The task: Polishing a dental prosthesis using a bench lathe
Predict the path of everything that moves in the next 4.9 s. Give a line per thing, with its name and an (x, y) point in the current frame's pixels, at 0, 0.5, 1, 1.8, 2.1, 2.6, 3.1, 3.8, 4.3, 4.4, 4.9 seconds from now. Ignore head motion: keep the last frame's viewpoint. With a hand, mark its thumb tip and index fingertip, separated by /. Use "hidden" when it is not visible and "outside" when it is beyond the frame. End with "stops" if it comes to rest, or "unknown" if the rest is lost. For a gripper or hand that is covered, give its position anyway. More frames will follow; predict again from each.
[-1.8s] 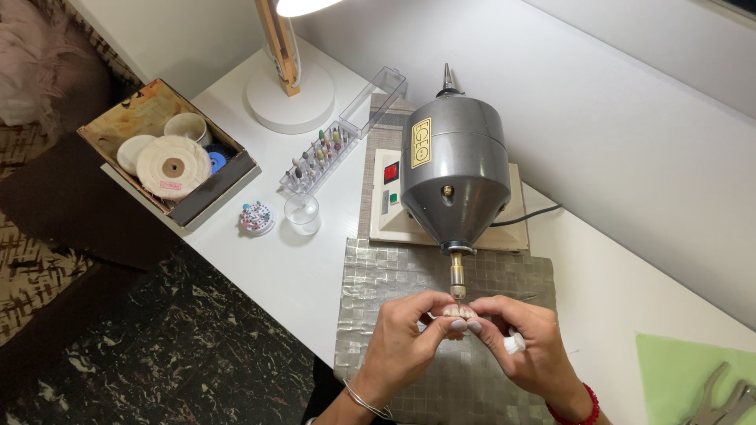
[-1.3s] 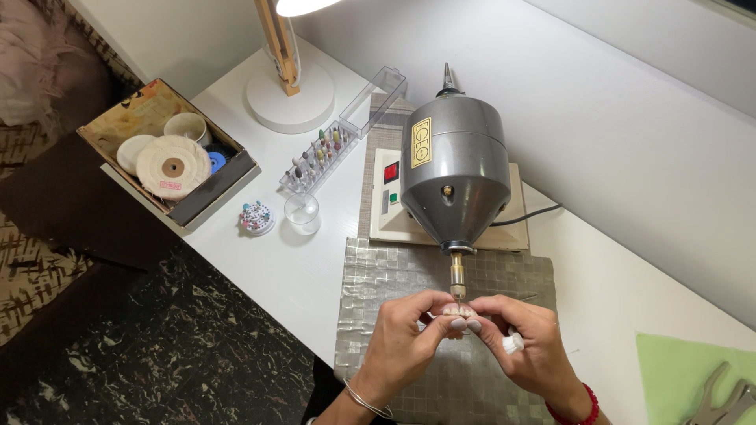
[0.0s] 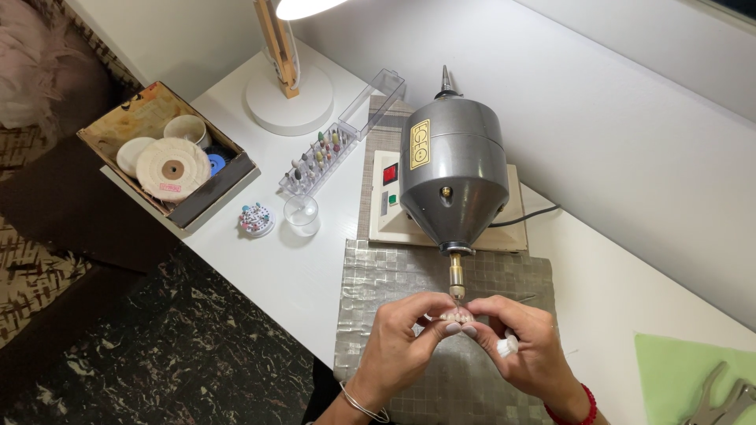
small white-handled brush: (508, 346) (506, 347) (503, 349) (509, 348) (496, 339) (490, 334) (502, 334) stops
left hand: (463, 321)/(460, 313) (460, 318)/(459, 312) (456, 321)/(454, 306) (452, 313)/(453, 300) (447, 314)/(440, 291) (436, 319)/(452, 303) (453, 325)/(455, 314) stops
right hand: (468, 325)/(468, 313) (466, 325)/(466, 313) (466, 326)/(465, 313) (469, 321)/(467, 307) (452, 331)/(473, 325) (452, 332)/(448, 335) (467, 329)/(472, 318) stops

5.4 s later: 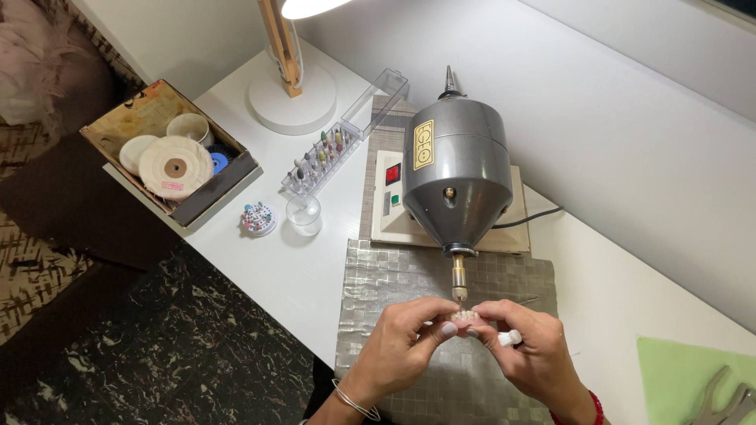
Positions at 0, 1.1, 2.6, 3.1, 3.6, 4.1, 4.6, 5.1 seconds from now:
small white-handled brush: (509, 338) (507, 339) (509, 341) (508, 343) (474, 331) (472, 311) (481, 332) (486, 339)
left hand: (458, 323)/(463, 319) (460, 325)/(460, 317) (460, 320)/(461, 318) (460, 321)/(460, 320) (455, 328)/(455, 326) (453, 329)/(453, 323) (453, 314)/(436, 293) (448, 322)/(454, 306)
right hand: (471, 325)/(475, 319) (473, 325)/(475, 319) (473, 325)/(473, 319) (473, 327)/(474, 322) (489, 325)/(478, 329) (487, 306)/(491, 316) (457, 340)/(472, 335) (462, 343)/(470, 347)

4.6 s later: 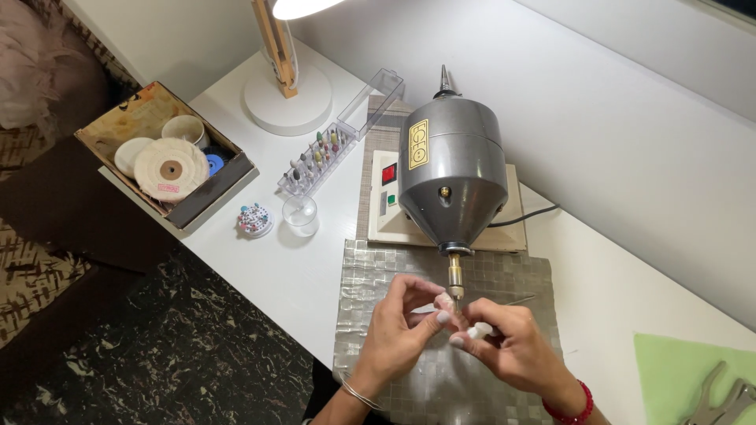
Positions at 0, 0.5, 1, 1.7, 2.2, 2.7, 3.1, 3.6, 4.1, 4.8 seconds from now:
small white-handled brush: (478, 331) (483, 338) (492, 331) stops
left hand: (450, 313)/(433, 292) (444, 321)/(451, 305) stops
right hand: (454, 340)/(469, 334) (459, 342)/(467, 346) (464, 329)/(466, 318) (467, 325)/(467, 318) (465, 328)/(464, 319) (469, 325)/(465, 318) stops

